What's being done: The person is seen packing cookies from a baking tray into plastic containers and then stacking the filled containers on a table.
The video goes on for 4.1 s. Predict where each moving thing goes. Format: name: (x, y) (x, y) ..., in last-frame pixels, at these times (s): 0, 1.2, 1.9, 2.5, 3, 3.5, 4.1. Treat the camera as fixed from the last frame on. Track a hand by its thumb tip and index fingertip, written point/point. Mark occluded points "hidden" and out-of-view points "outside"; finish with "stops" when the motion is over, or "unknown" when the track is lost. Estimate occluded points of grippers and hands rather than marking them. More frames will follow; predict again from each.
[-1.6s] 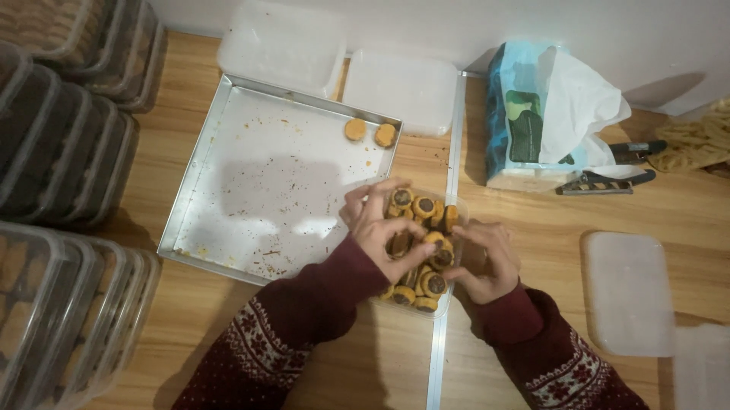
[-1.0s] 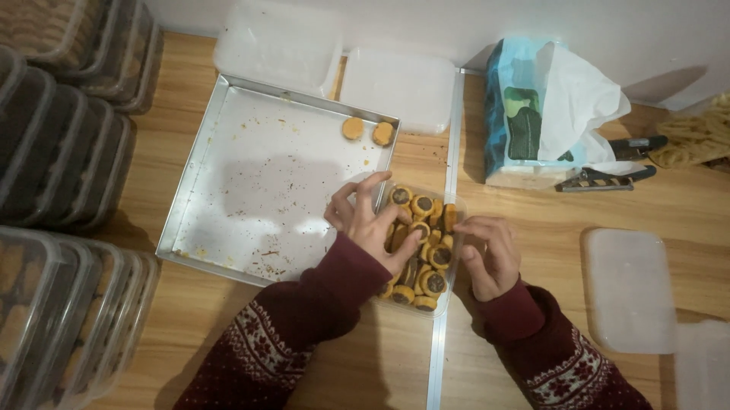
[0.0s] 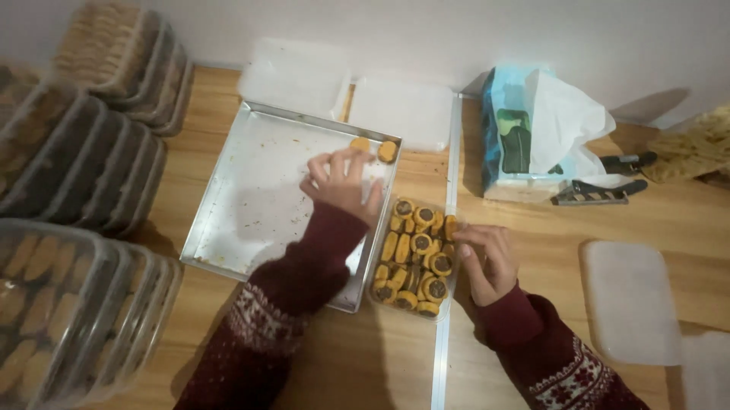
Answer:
round chocolate-filled cookie: (360, 146) (360, 146) (360, 146) (401, 205) (436, 258) (442, 267) (433, 260)
left hand: (375, 188)/(370, 163) (412, 223)/(394, 201) (393, 326)/(394, 302) (361, 336)/(364, 347) (434, 267)/(441, 239) (440, 276)/(438, 251) (440, 270)/(433, 244)
right hand: (465, 247)/(455, 236) (461, 248)/(455, 238) (459, 249)/(452, 240) (465, 251)/(456, 246) (444, 278)/(441, 264) (449, 276)/(447, 276) (436, 276)/(440, 248)

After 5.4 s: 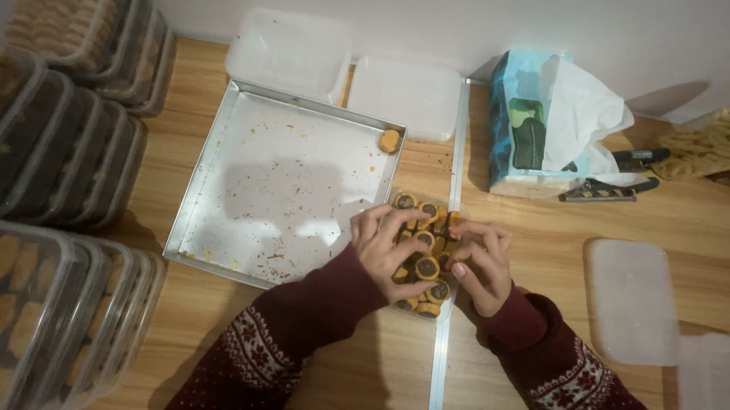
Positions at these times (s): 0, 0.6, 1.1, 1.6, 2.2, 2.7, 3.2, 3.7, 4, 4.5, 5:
round chocolate-filled cookie: (427, 268) (423, 267) (420, 265) (412, 259) (412, 258) stops
left hand: (438, 279)/(421, 253) (435, 277)/(419, 252) (427, 275)/(414, 253) (425, 264)/(414, 249) (403, 228)/(392, 236) (408, 225)/(391, 242) (412, 230)/(393, 252) (412, 232)/(393, 250) (413, 231)/(398, 245) (371, 157)/(378, 150) (384, 146)/(374, 136)
right hand: (457, 267)/(451, 269) (449, 265)/(444, 261) (449, 264)/(446, 258) (450, 260)/(446, 255) (441, 258)/(431, 233) (450, 258)/(436, 242) (447, 264)/(431, 255) (445, 265)/(429, 256) (447, 265)/(433, 247) (448, 259)/(441, 241) (448, 257)/(442, 241)

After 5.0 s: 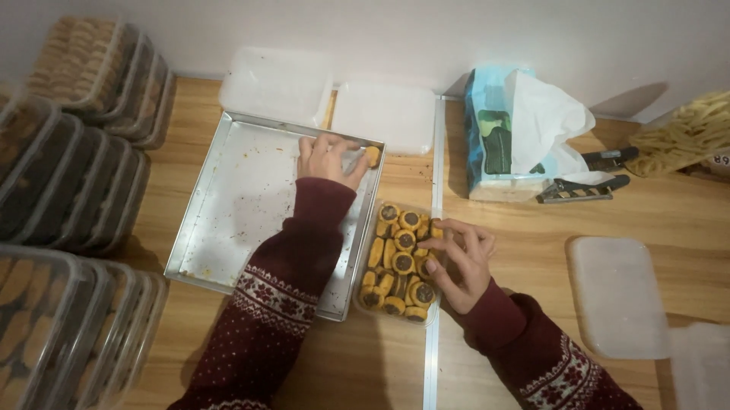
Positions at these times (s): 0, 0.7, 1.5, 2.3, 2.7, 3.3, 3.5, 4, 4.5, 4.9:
round chocolate-filled cookie: (372, 156) (367, 169) (419, 266) (447, 250) (444, 251) (442, 251) (434, 253) (408, 260) (381, 256) (375, 255)
left hand: (364, 162)/(355, 153) (367, 182)/(360, 174) (413, 260)/(412, 272) (414, 274)/(415, 252) (389, 244)/(400, 235) (395, 242)/(398, 235) (397, 246)/(395, 242) (408, 262)/(385, 260) (372, 255)/(365, 256) (379, 261)/(369, 252)
right hand: (428, 261)/(421, 246) (428, 262)/(423, 244) (413, 283)/(419, 251) (439, 262)/(457, 236) (436, 260)/(457, 237) (432, 265)/(453, 239) (430, 267)/(446, 240) (416, 270)/(428, 232) (438, 243)/(450, 214) (446, 243)/(455, 213)

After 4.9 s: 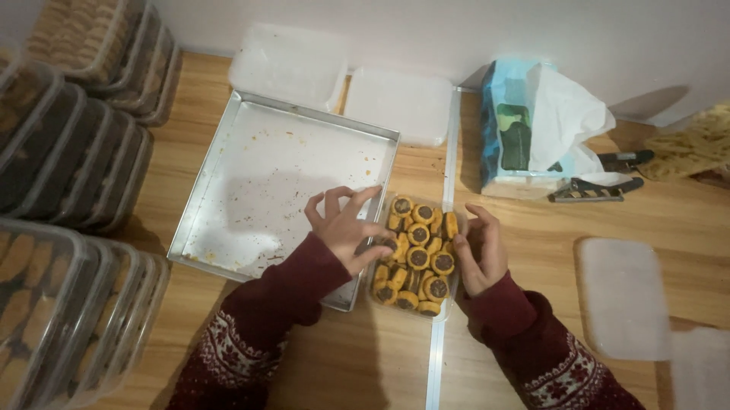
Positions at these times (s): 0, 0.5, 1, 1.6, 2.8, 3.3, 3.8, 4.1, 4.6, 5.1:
clear plastic container of cookies: (415, 256) (451, 274) (486, 302) (496, 305) stops
clear plastic lid: (624, 298) (624, 298) (624, 298) (624, 298) (620, 289) (621, 293) (632, 291) (640, 290) (630, 295) (551, 301)
round chocolate-filled cookie: (388, 247) (475, 306) stops
left hand: (391, 253)/(381, 244) (416, 265)/(401, 243) (464, 365)/(449, 280) (462, 372)/(456, 299) (462, 351)/(467, 312) (461, 352)/(464, 316) (461, 351)/(466, 315) (455, 342)/(465, 320) (453, 332)/(459, 309) (459, 345)/(469, 324)
right hand: (459, 237)/(470, 207) (495, 256)/(510, 221) (547, 291)/(552, 269) (543, 304)/(538, 282) (586, 312)/(669, 273) (579, 319)/(678, 276) (589, 312)/(697, 277) (595, 311)/(705, 277) (598, 320)/(725, 285) (517, 356)/(608, 288)

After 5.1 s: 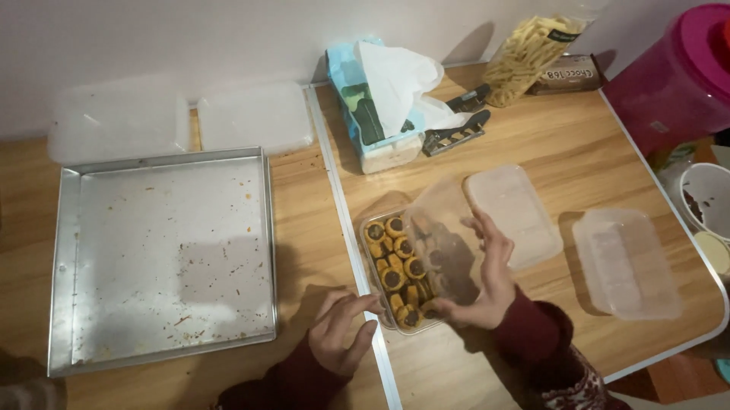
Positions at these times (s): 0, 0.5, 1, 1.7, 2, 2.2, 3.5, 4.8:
clear plastic lid: (447, 245) (415, 267) (411, 252) (417, 260) stops
left hand: (372, 322)/(376, 298) (384, 306)/(389, 293) (389, 299)/(374, 268) (408, 337)/(381, 304) (404, 332)/(378, 316) (404, 331)/(379, 318) (388, 296)/(383, 297) (378, 261)/(376, 265)
right hand: (433, 306)/(479, 215) (399, 337)/(467, 258) (456, 274)/(460, 270) (458, 297)/(475, 289) (456, 297)/(471, 286) (456, 300)/(472, 287) (455, 296)/(469, 285) (459, 287)/(468, 282)

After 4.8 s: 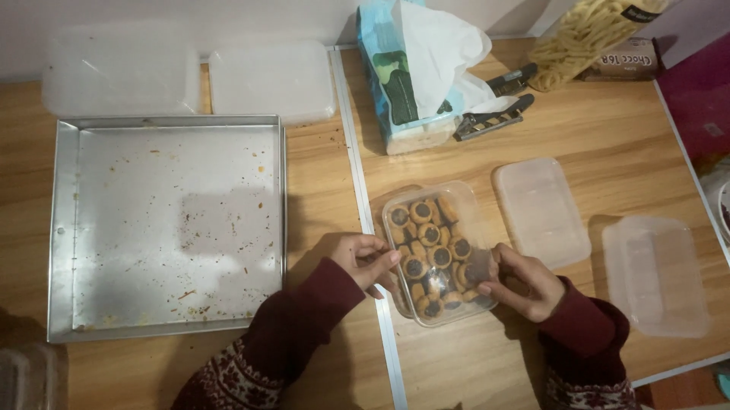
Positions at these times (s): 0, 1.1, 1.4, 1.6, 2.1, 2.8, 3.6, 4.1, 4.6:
clear plastic container of cookies: (437, 255) (446, 268) (446, 270) (446, 269) (448, 284) (454, 290) (459, 287) (465, 282) (468, 281)
clear plastic lid: (440, 253) (448, 267) (448, 269) (448, 268) (449, 283) (454, 290) (460, 286) (466, 281) (469, 280)
left hand: (401, 256)/(397, 257) (388, 237)/(384, 221) (390, 241)/(388, 230) (389, 241)/(385, 229) (384, 277)/(382, 267) (391, 273)/(389, 266) (394, 292)/(391, 286) (409, 270)/(401, 261) (412, 277)/(405, 273)
right hand: (482, 288)/(493, 284) (494, 291)/(496, 283) (494, 290)/(495, 282) (496, 290)/(497, 281) (501, 288)/(502, 284) (498, 292)/(490, 285) (500, 272)/(489, 255) (502, 254)/(494, 239) (500, 242)/(496, 229)

